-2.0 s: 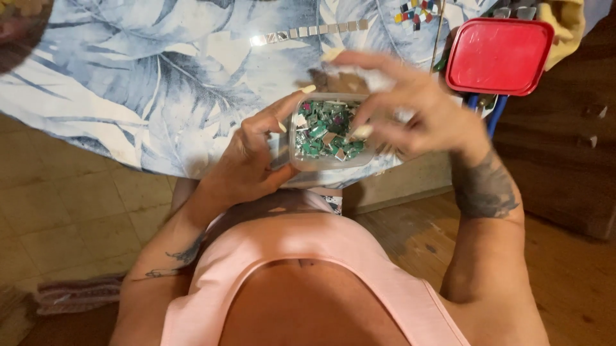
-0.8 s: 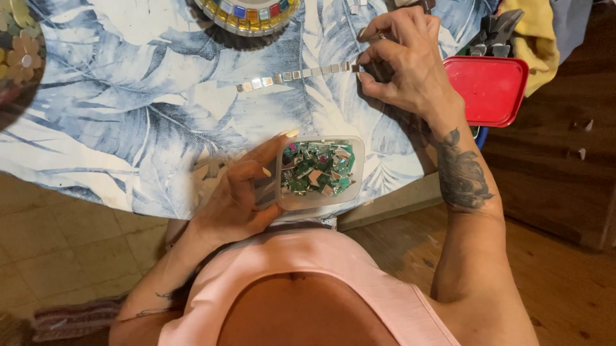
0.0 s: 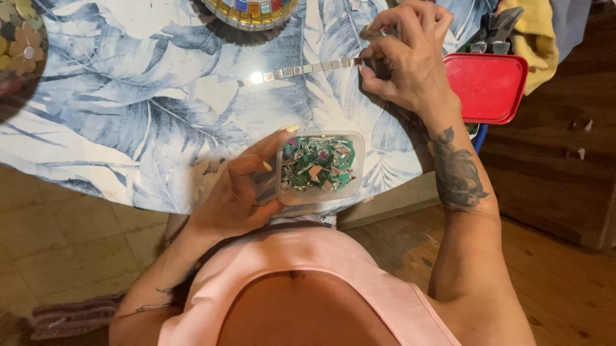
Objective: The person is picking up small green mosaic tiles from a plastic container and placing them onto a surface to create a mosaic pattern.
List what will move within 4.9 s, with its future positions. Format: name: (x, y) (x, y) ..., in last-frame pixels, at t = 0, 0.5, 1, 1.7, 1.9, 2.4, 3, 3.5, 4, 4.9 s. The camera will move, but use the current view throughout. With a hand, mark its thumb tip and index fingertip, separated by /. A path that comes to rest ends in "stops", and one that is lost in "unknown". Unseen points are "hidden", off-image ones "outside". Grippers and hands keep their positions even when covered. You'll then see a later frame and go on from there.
clear plastic container of green tiles: (321, 166) (320, 166) (320, 170) (317, 176) (316, 178) (317, 180) (316, 181) (320, 179) stops
small square mirror tile: hidden hidden hidden hidden hidden hidden hidden (340, 178) (350, 167) (392, 81)
left hand: (290, 194)/(265, 169) (289, 192)/(264, 170) (294, 194)/(292, 138) (284, 192)/(261, 185) (297, 199)/(287, 148) (303, 201)/(265, 181) (294, 198)/(266, 186) (304, 200)/(263, 188) (303, 198)/(265, 190) (299, 208)/(282, 168)
right hand: (364, 61)/(372, 51) (362, 60)/(369, 51) (387, 127)/(388, 122) (313, 192)/(301, 189) (317, 193)/(313, 185) (309, 186)/(299, 179) (293, 174)/(306, 173) (349, 184)/(358, 180) (352, 170)/(390, 176) (398, 84)/(397, 76)

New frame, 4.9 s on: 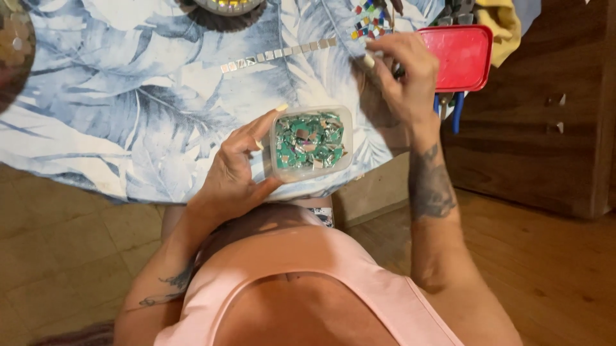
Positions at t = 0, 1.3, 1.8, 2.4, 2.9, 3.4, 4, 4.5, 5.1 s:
clear plastic container of green tiles: (311, 143) (313, 135) (313, 135) (310, 150) (281, 156) (272, 149) (270, 137) (271, 143) (278, 151)
small square mirror tile: (367, 52) (341, 43) stops
left hand: (289, 172)/(270, 137) (283, 161)/(259, 145) (285, 165)/(261, 143) (276, 179)/(283, 120) (264, 182)/(249, 128) (268, 174)/(225, 145) (255, 167)/(218, 140) (251, 172)/(221, 146) (256, 178)/(220, 158)
right hand: (373, 55)/(371, 46) (350, 42)/(349, 32) (351, 37)/(349, 30) (298, 164)/(281, 153) (286, 173)/(271, 164) (256, 154)/(265, 141) (270, 142)/(278, 139) (257, 129)/(256, 127) (279, 154)/(288, 148)

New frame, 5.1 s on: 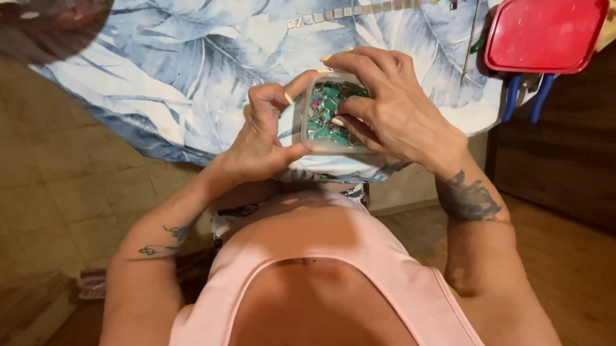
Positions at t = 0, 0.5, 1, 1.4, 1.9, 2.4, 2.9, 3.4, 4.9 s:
right hand: (340, 117)/(351, 112) (329, 104)/(317, 82) (349, 122)/(341, 110) (346, 105)/(346, 90) (329, 103)/(336, 87) (330, 106)/(333, 90) (377, 103)/(408, 71) (338, 108)/(336, 95) (323, 96)/(319, 87)

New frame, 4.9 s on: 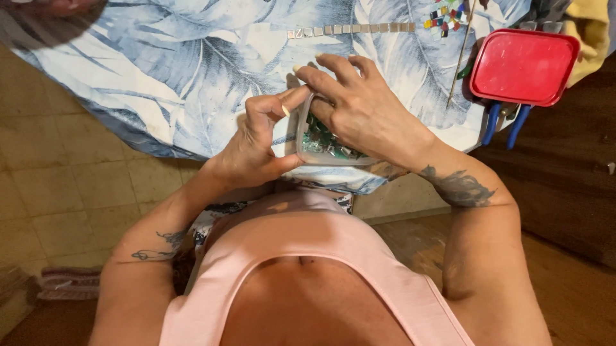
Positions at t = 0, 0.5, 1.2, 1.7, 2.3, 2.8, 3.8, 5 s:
clear plastic container of green tiles: (337, 130) (345, 125) (345, 127) (342, 126) (342, 128) (345, 125) (323, 123) (326, 123)
small square mirror tile: hidden (401, 57) (402, 64) (397, 54) (395, 57) (391, 55) (267, 49) (274, 37)
left hand: (311, 155)/(283, 118) (310, 155)/(280, 115) (310, 155)/(290, 105) (311, 152)/(281, 121) (308, 152)/(283, 120) (308, 147)/(282, 120) (300, 152)/(270, 118) (302, 152)/(273, 117)
right hand: (318, 107)/(315, 97) (401, 63)/(411, 58) (404, 65)/(443, 44) (411, 54)/(406, 42) (418, 60)/(403, 51) (422, 51)/(409, 39) (269, 63)/(282, 43) (285, 34)/(284, 28)

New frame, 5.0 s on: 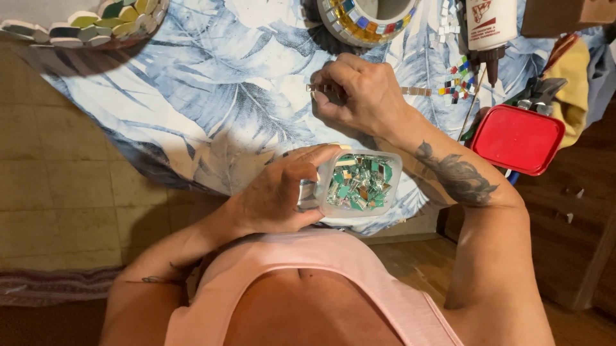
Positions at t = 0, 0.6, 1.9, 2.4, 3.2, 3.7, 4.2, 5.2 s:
clear plastic container of green tiles: (359, 184) (365, 185) (375, 196) (374, 195) (367, 190) stops
left hand: (327, 202)/(316, 178) (337, 211)/(319, 179) (351, 214)/(320, 194) (347, 210)/(321, 194) (339, 209)/(317, 185) (349, 207)/(324, 184) (342, 208)/(319, 192) (342, 213)/(321, 190)
right hand: (323, 88)/(323, 82) (478, 162)/(474, 155) (357, 183)/(366, 175) (373, 200)/(377, 189) (352, 161)/(358, 158) (331, 194)/(347, 174) (364, 177)/(370, 167) (332, 198)/(352, 189)

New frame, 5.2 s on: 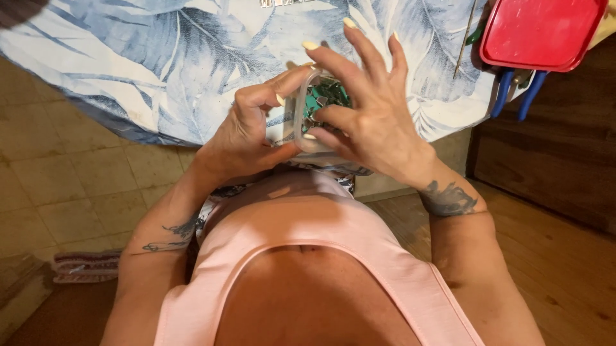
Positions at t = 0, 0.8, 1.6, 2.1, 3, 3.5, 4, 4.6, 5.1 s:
small square mirror tile: hidden (245, 7) (257, 9) (262, 5) (262, 5) (262, 5) hidden hidden hidden
right hand: (306, 131)/(324, 116) outside (247, 9)/outside (521, 31)/(532, 15) (330, 73)/(339, 56) (329, 108)/(331, 87) (311, 114)/(314, 87) (331, 102)/(327, 96) (308, 114)/(321, 113)

